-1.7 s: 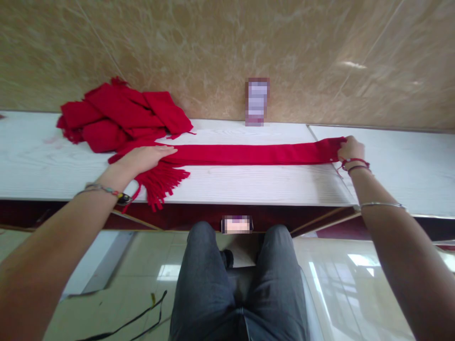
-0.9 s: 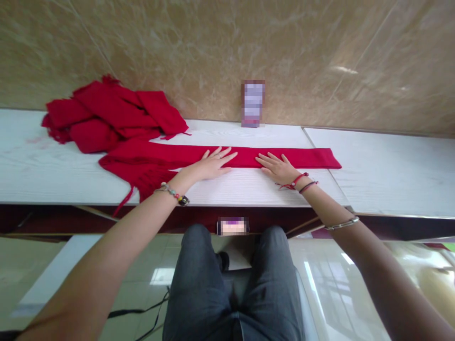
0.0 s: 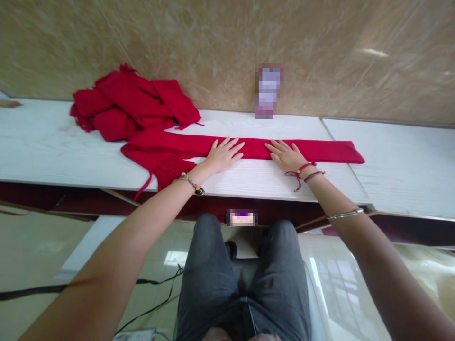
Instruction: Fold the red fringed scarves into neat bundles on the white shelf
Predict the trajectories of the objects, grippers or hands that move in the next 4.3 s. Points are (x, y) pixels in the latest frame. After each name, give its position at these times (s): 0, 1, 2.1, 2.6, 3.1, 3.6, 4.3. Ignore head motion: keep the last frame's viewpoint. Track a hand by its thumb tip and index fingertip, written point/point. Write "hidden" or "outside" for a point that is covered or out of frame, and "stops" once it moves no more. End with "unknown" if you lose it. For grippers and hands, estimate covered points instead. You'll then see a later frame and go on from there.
red fringed scarf: (229, 148) (258, 148) (257, 145) (256, 147) (253, 146) stops
left hand: (240, 155)/(243, 143) (173, 153)/(163, 136) (149, 129)/(156, 121) (161, 156)/(174, 143) (196, 153)/(201, 144) (167, 147)/(161, 140) (204, 151)/(212, 143)
right hand: (270, 154)/(264, 145) (283, 155)/(275, 147) (287, 156)/(279, 146) (286, 155)/(280, 146) (291, 152)/(283, 146) (292, 149)/(283, 146) (226, 157)/(217, 151)

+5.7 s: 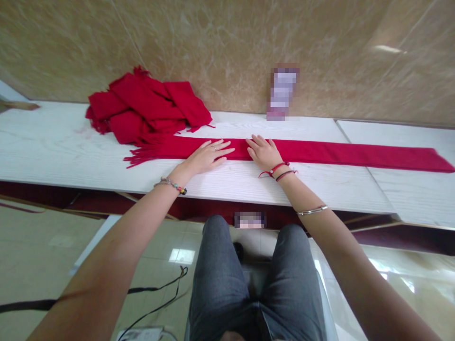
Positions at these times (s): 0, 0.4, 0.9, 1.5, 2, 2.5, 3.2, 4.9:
red fringed scarf: (267, 150) (267, 150) (265, 150) (267, 151) (265, 150) (265, 150) (263, 151) (219, 154)
left hand: (225, 158)/(234, 150) (226, 157)/(231, 152) (201, 150)/(205, 141) (162, 149)/(163, 141) (188, 151)/(191, 143) (181, 150)/(181, 141) (180, 150)/(181, 140) (191, 147)/(194, 141)

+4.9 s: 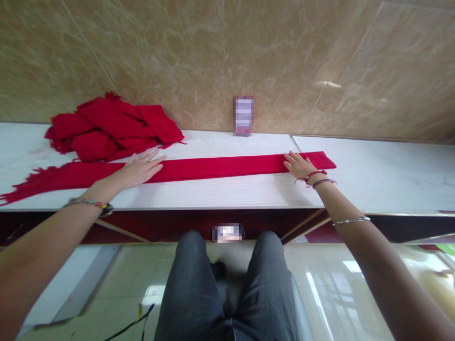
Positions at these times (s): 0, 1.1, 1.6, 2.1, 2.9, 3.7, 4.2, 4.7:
red fringed scarf: (188, 169) (188, 169) (189, 169) (188, 170) (194, 166) (196, 159) (187, 159) (186, 161)
left hand: (161, 164)/(166, 158) (216, 167)/(219, 160) (215, 167)/(219, 159) (219, 168)/(224, 160) (250, 177)/(256, 168) (267, 166)/(273, 159) (237, 159)/(240, 152) (237, 170)/(239, 161)
right hand: (285, 163)/(284, 155) (322, 157)/(322, 155) (294, 163)/(289, 157) (312, 156)/(311, 147) unknown

